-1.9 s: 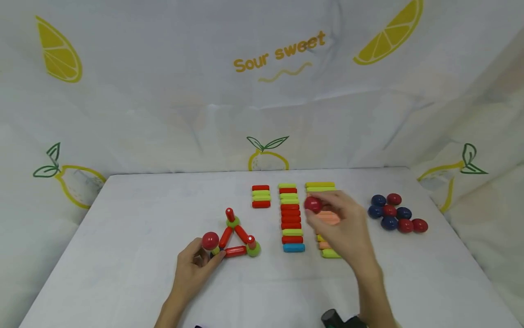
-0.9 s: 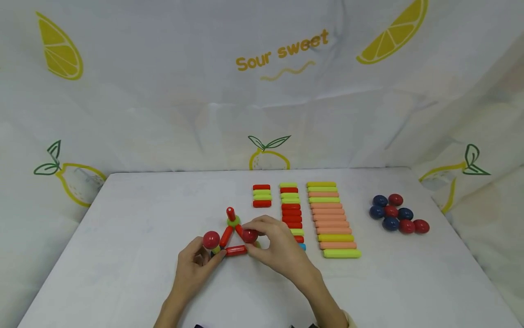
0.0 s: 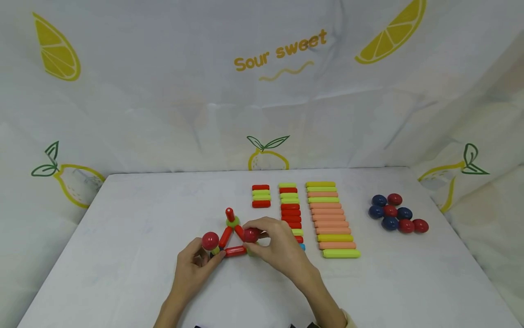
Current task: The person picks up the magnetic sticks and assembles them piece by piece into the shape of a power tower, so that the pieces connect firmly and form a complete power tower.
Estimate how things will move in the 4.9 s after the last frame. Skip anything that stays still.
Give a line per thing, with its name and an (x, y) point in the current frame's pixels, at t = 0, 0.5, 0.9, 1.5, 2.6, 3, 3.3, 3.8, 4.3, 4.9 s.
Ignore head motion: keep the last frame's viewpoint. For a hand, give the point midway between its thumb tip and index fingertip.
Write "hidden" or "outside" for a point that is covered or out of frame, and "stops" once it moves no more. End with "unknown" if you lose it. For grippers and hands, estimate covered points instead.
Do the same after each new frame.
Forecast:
dark blue magnetic ball: (390, 223) (390, 223) (390, 222) (389, 221) (378, 219) (373, 209) (316, 191) (230, 205) stops
right hand: (248, 240) (302, 210) (389, 209) (394, 223) (381, 221) (374, 208) (317, 194) (229, 207) (225, 210) (225, 211)

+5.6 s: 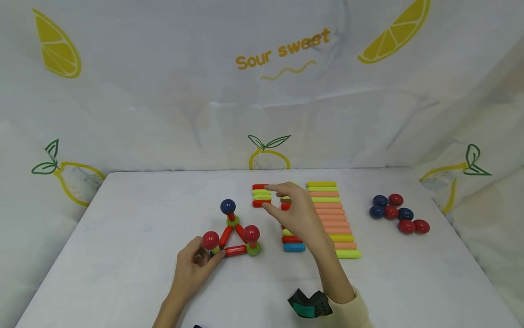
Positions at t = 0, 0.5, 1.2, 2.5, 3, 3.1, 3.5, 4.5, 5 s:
long lime-green magnetic stick: (346, 254) (346, 254) (346, 254) (334, 254) (335, 256) (335, 257) (334, 259) (245, 252) (228, 250)
right hand: (270, 198) (303, 207) (329, 216) (323, 253) (332, 261) (333, 261) (334, 265) (239, 251) (228, 253)

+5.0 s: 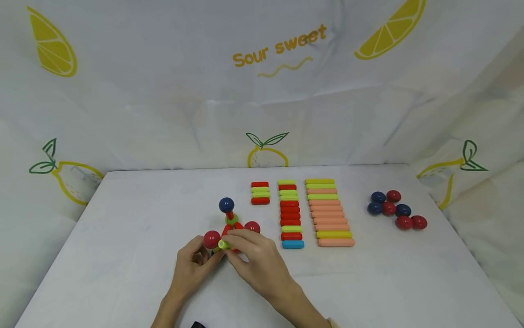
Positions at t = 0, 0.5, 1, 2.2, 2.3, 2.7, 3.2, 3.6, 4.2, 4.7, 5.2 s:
magnetic stick tower with triangular base: (229, 230) (230, 230) (232, 230) (233, 234) (233, 235) (229, 233) (225, 240) (227, 240) (220, 230) stops
red magnetic ball: (252, 227) (252, 227) (252, 227) (252, 230) (252, 231) (241, 244) (213, 258) (208, 250) (197, 233) stops
dark blue magnetic ball: (226, 205) (226, 205) (226, 205) (227, 204) (228, 204) (234, 204) (241, 220) stops
long lime-green magnetic stick: (225, 244) (226, 242) (226, 241) (234, 239) (234, 239) (223, 241) (211, 240) (213, 234) (211, 223) stops
long peach magnetic stick: (336, 242) (336, 242) (336, 242) (336, 242) (336, 242) (336, 242) (336, 242) (336, 242) (328, 244) (325, 245) (307, 238)
left hand: (225, 250) (226, 251) (227, 250) (226, 246) (225, 246) (218, 241) (211, 238) (215, 248) (216, 242) stops
right hand: (227, 250) (228, 247) (228, 245) (252, 243) (253, 244) (245, 255) (226, 267) (244, 259) (333, 251) (333, 250) (313, 244)

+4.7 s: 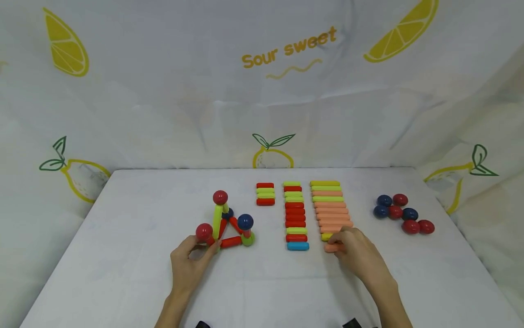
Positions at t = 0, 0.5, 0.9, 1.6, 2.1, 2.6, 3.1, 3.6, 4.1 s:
long peach magnetic stick: (332, 248) (319, 241) (258, 244) (221, 244) (222, 237) (222, 234) (220, 234) (232, 238) (232, 239)
right hand: (338, 252) (319, 246) (261, 250) (226, 248) (228, 242) (227, 240) (225, 240) (263, 230) (247, 236)

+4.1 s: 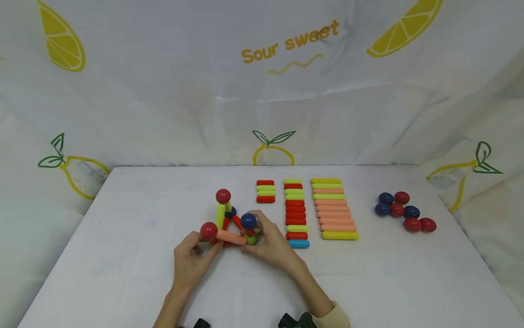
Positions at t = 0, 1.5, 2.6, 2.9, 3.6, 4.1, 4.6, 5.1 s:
magnetic stick tower with triangular base: (232, 228) (233, 236) (244, 235) (243, 231) stops
red magnetic ball: (209, 231) (225, 206) (239, 204) (238, 204) (238, 204) (238, 204) (243, 201) (244, 199)
dark blue magnetic ball: (249, 221) (210, 246) (224, 241) (223, 242) (222, 241) (223, 244) (222, 237) (222, 233)
long lime-green magnetic stick: (220, 218) (237, 225) (250, 223) (250, 223) (250, 224) (249, 224) (252, 221) (252, 220)
long peach magnetic stick: (232, 238) (222, 229) (234, 225) (234, 225) (234, 226) (235, 225) (237, 222) (238, 219)
long yellow magnetic stick: (340, 235) (335, 236) (321, 236) (249, 258) (236, 245) (234, 244) (245, 241) (245, 239)
left hand: (223, 242) (232, 240) (237, 248) (237, 249) (235, 251) (236, 250) (237, 245) (238, 243)
right hand: (247, 234) (334, 241) (316, 242) (252, 263) (243, 251) (240, 249) (271, 232) (264, 234)

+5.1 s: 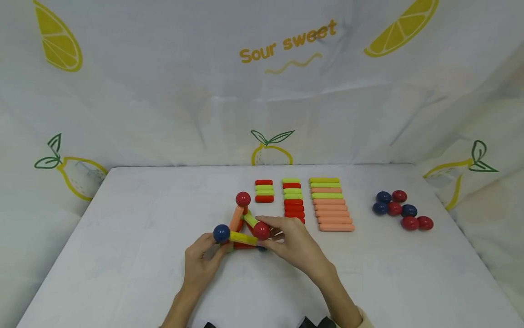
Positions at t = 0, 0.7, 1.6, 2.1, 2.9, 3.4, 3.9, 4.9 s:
magnetic stick tower with triangular base: (243, 230) (243, 231) (243, 230) (243, 231) (236, 229) (244, 231) (236, 238) (238, 240)
red magnetic ball: (243, 199) (243, 200) (243, 200) (242, 200) (244, 201) (245, 201) (257, 217) (260, 231)
dark blue magnetic ball: (221, 233) (221, 234) (221, 234) (221, 234) (221, 233) (222, 234) (216, 222) (225, 211)
long lime-green magnetic stick: (251, 220) (250, 220) (250, 220) (250, 221) (251, 221) (252, 220) (250, 230) (245, 247)
long peach magnetic stick: (237, 219) (236, 219) (236, 219) (236, 219) (238, 217) (239, 219) (239, 227) (244, 228)
long yellow magnetic stick: (244, 239) (244, 239) (244, 240) (244, 239) (244, 241) (245, 242) (224, 245) hidden
short red magnetic stick: (264, 199) (264, 199) (260, 209) (260, 201) (238, 234) (243, 233) (226, 238) (224, 230)
left hand: (236, 243) (237, 243) (238, 244) (224, 237) (224, 237) (230, 239) (220, 234) (233, 241)
right hand: (263, 234) (278, 215) (262, 213) (260, 207) (242, 240) (258, 239) (241, 261) (267, 198)

